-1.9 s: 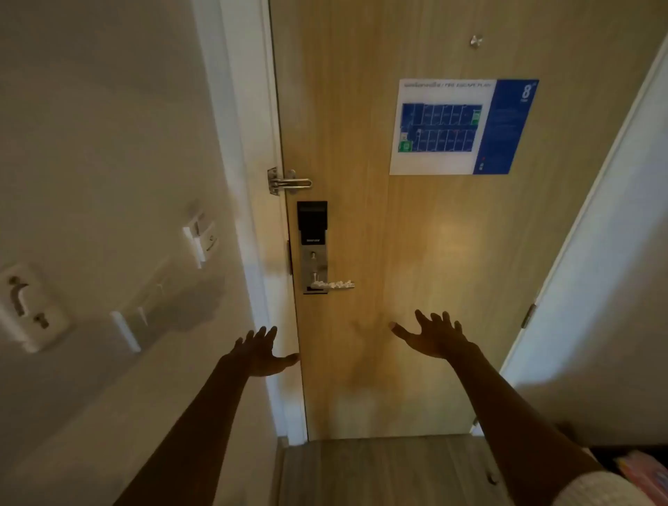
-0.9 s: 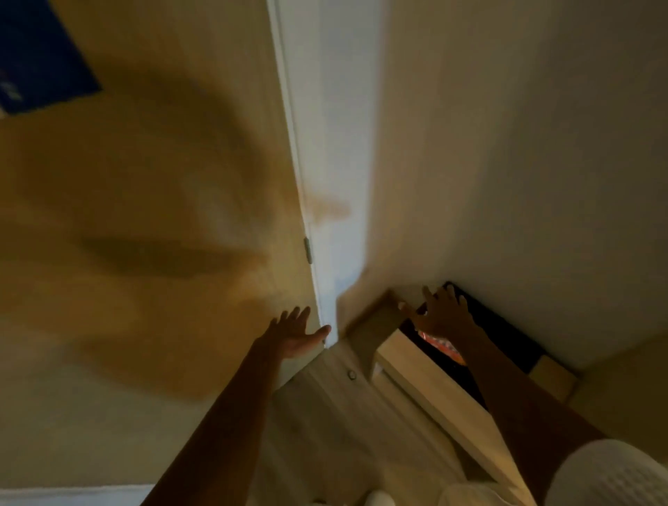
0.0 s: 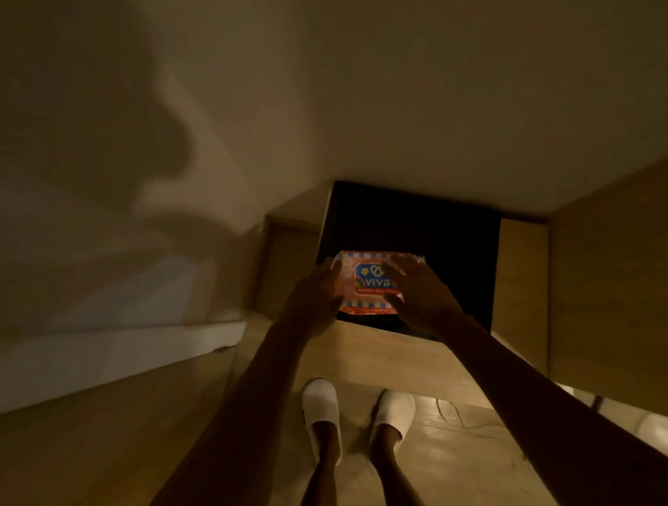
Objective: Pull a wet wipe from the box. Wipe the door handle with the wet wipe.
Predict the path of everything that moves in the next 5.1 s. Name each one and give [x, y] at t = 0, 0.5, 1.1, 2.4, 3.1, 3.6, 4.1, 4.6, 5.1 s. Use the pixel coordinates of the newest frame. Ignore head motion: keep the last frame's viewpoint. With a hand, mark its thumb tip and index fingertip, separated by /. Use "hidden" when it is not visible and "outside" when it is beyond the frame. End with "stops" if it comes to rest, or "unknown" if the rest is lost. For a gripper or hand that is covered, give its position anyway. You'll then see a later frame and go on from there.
white wet wipe: hidden hidden [382, 280] [410, 256] [531, 239] hidden hidden hidden hidden
left hand: [341, 296]/[336, 259] [350, 301]/[344, 268] [357, 295]/[345, 260] [366, 292]/[352, 258] [499, 257]/[463, 212] unknown
right hand: [387, 295]/[387, 261] [385, 304]/[386, 265] [392, 253]/[395, 245] [435, 235]/[433, 236] [652, 69]/[622, 92] unknown

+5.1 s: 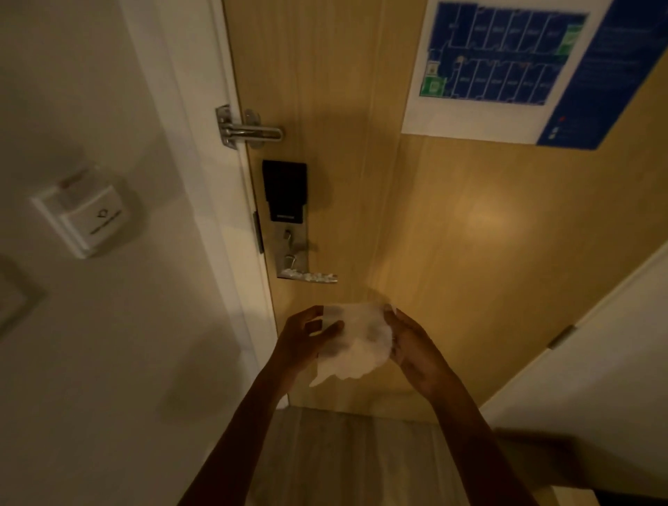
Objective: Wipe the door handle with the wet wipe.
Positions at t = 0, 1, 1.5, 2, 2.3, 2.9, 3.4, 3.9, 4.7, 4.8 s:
white wet wipe: [353, 340] [344, 337] [338, 316] [314, 323] [319, 320] [321, 262] [334, 274] [336, 275] [326, 272] [319, 272]
left hand: [344, 323]/[340, 311] [326, 337]/[323, 323] [313, 306]/[314, 307] [303, 302]/[305, 300] [292, 296]/[295, 293] [278, 262]/[279, 264] [279, 259]/[282, 264] [282, 256]/[286, 265] [282, 265]/[283, 261] [282, 264]/[283, 260]
right hand: [382, 310]/[369, 308] [357, 337]/[352, 321] [354, 298]/[349, 306] [325, 310]/[314, 315] [339, 306]/[325, 304] [322, 266]/[314, 254] [304, 295]/[308, 270] [303, 288]/[309, 265] [309, 279]/[312, 273] [313, 270]/[315, 275]

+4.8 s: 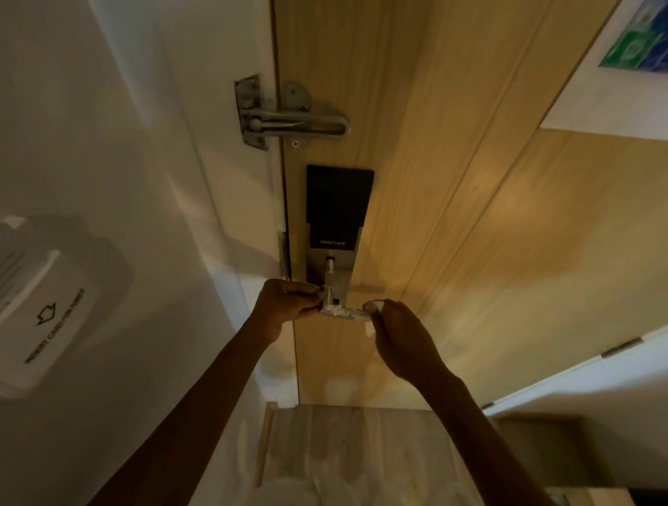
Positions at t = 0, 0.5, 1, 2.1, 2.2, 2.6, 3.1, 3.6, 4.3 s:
white wet wipe: [375, 311] [371, 302] [362, 312] [355, 327] [355, 327] [372, 325] [365, 326] [405, 305] [380, 323]
right hand: [369, 310]/[366, 311] [369, 292]/[364, 311] [354, 311]/[354, 317] [353, 322]/[355, 318] [353, 323]/[354, 317] [371, 321]/[372, 318] [363, 319]/[365, 319] [407, 287]/[408, 298] [402, 305]/[384, 307]

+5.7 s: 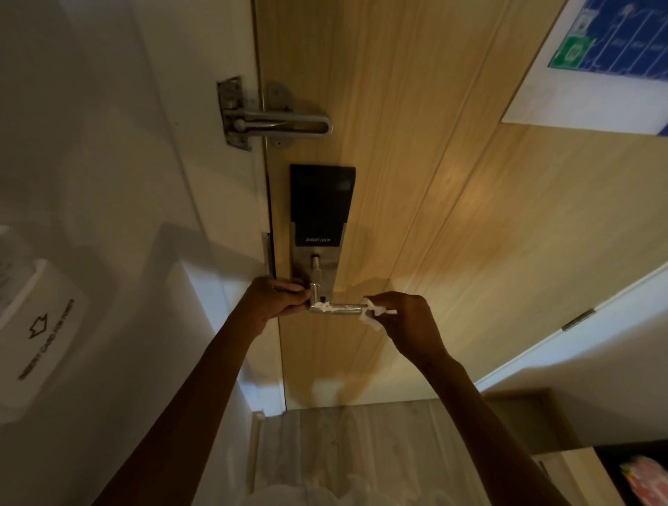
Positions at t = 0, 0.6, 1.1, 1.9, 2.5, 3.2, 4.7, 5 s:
white wet wipe: [373, 313] [383, 275] [369, 309] [359, 310] [361, 309] [323, 305] [334, 334] [312, 315]
left hand: [308, 295]/[308, 289] [309, 296]/[308, 290] [309, 295]/[309, 289] [308, 296]/[308, 290] [309, 297]/[308, 291] [291, 268]/[293, 277] stops
right hand: [368, 310]/[364, 302] [387, 270]/[384, 257] [373, 304]/[368, 299] [361, 303]/[356, 299] [362, 305]/[355, 305] [333, 315]/[334, 306] [338, 332]/[336, 332] [321, 323]/[314, 310]

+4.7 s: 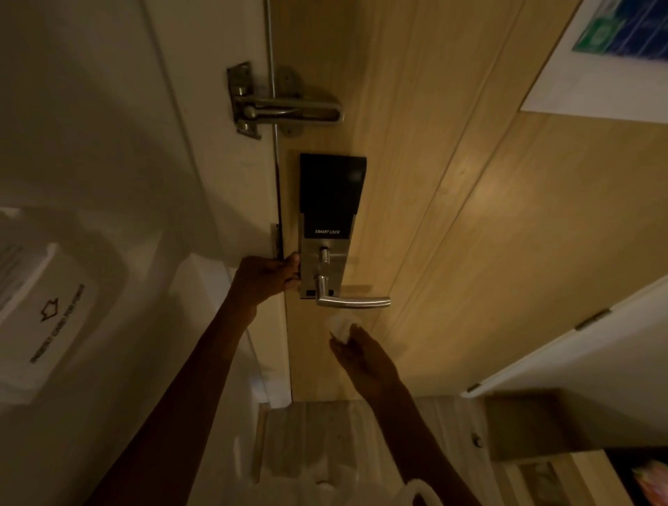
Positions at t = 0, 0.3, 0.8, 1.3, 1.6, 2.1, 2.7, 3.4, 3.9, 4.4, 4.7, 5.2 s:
white wet wipe: [341, 327] [320, 308] [387, 314] [388, 307] [353, 293] [315, 293] [363, 308] [310, 290] [350, 301] [390, 312] [382, 299] [372, 295]
right hand: [346, 325]/[343, 325] [329, 316]/[322, 303] [390, 316]/[385, 305] [392, 304]/[396, 294] [357, 288]/[351, 279] [321, 289]/[320, 280] [370, 303]/[364, 293] [316, 308]/[312, 290] unknown

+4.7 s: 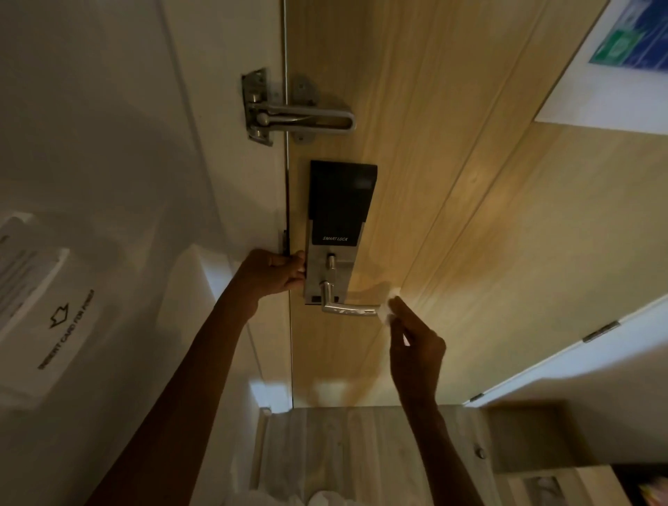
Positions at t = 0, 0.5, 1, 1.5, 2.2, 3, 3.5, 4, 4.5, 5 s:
white wet wipe: [388, 308] [378, 304] [328, 309] [330, 312] [391, 307] [392, 323] [393, 322] [388, 324] [369, 322] [376, 309]
right hand: [398, 318]/[400, 298] [380, 329]/[380, 305] [331, 315]/[332, 300] [337, 314]/[328, 316] [392, 316]/[385, 306] [402, 323]/[403, 310] [401, 321]/[401, 310] [385, 327]/[382, 317] [371, 329]/[366, 322] [367, 326]/[372, 313]

